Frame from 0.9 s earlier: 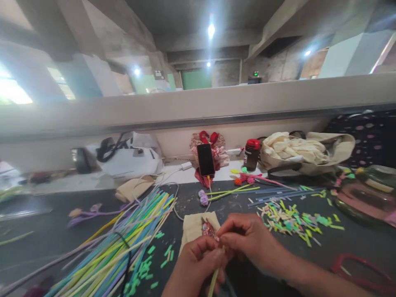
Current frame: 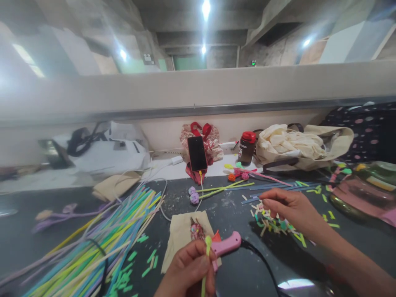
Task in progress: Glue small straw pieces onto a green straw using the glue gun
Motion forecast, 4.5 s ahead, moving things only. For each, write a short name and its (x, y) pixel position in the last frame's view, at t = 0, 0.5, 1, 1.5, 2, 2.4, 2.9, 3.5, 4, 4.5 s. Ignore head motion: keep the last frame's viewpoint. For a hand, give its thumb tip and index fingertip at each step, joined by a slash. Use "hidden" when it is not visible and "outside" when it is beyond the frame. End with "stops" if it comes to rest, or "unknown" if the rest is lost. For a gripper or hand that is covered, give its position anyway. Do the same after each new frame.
light green fuzzy straw: (205, 276) (200, 272) (211, 275) (210, 265) (209, 272) (209, 273) (210, 275) (209, 272) (210, 269) outside
small mint green straw piece: hidden hidden hidden (232, 262) (231, 266) (230, 272) (234, 280) (232, 273) (230, 271) (184, 238)
left hand: (211, 253)/(212, 260) (206, 245)/(207, 251) (217, 258)/(217, 268) (225, 266)/(229, 280) (232, 273)/(227, 285) (232, 280)/(228, 285) (236, 288)/(230, 293) (234, 277)/(227, 285) (233, 277)/(226, 281) (187, 246)/(182, 255)
right hand: (264, 203)/(259, 203) (263, 215)/(253, 219) (259, 211)/(256, 216) (240, 258)/(239, 269) (230, 260)/(231, 266) (228, 269)/(235, 275) (230, 272)/(238, 283) (229, 260)/(238, 276) (227, 265)/(234, 274) (228, 255)/(234, 269)

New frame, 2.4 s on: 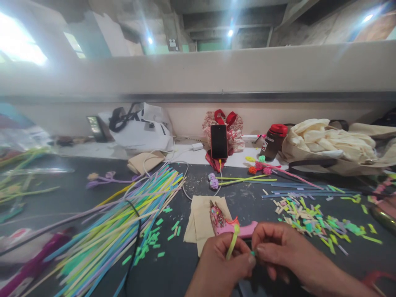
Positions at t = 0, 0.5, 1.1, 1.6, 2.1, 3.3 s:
light green fuzzy straw: (231, 249) (233, 251) (231, 248) (231, 247) (192, 265) (181, 267)
light pink glue gun: (227, 229) (227, 229) (227, 229) (227, 229) (227, 232) (238, 226)
small mint green straw piece: (253, 253) (257, 261) (254, 255) (252, 253) (211, 214) hidden
left hand: (255, 261)/(251, 265) (259, 269)/(253, 271) (257, 259)/(248, 264) (256, 258)/(245, 261) (215, 221)/(208, 228) (189, 208)/(188, 219)
right hand: (252, 250)/(256, 258) (254, 254)/(259, 265) (253, 243)/(259, 260) (251, 247)/(255, 256) (250, 239)/(255, 253) (252, 235)/(236, 227)

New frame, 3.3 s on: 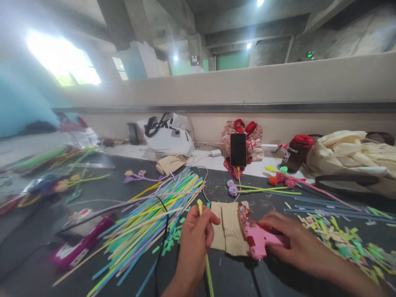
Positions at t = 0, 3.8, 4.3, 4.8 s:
light green fuzzy straw: (207, 262) (224, 232) (217, 232) (213, 227)
left hand: (214, 209)/(212, 219) (227, 237)/(226, 243) (223, 231)/(222, 237) (227, 226)/(224, 232)

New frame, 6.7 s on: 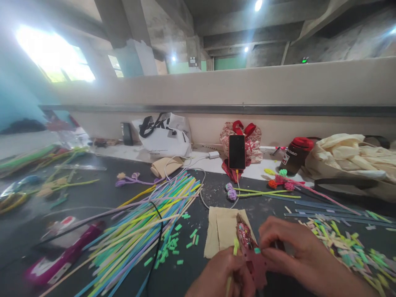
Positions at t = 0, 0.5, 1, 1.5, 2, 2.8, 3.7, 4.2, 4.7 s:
light green fuzzy straw: (231, 276) outside outside outside (255, 283) (252, 274) (244, 265) (241, 263) (238, 261)
small mint green straw piece: (257, 250) (260, 267) (264, 286) (261, 288) (261, 276) (257, 268) (250, 257) (242, 239) (234, 220)
left hand: (243, 264)/(246, 283) outside outside outside outside (260, 277)/(261, 268) (251, 261)/(255, 286) unknown
right hand: (264, 249)/(269, 260) (269, 273)/(261, 284) (272, 277)/(264, 296) (273, 281)/outside (278, 268)/(259, 259) (260, 290)/(258, 275) (258, 290)/(244, 259) unknown

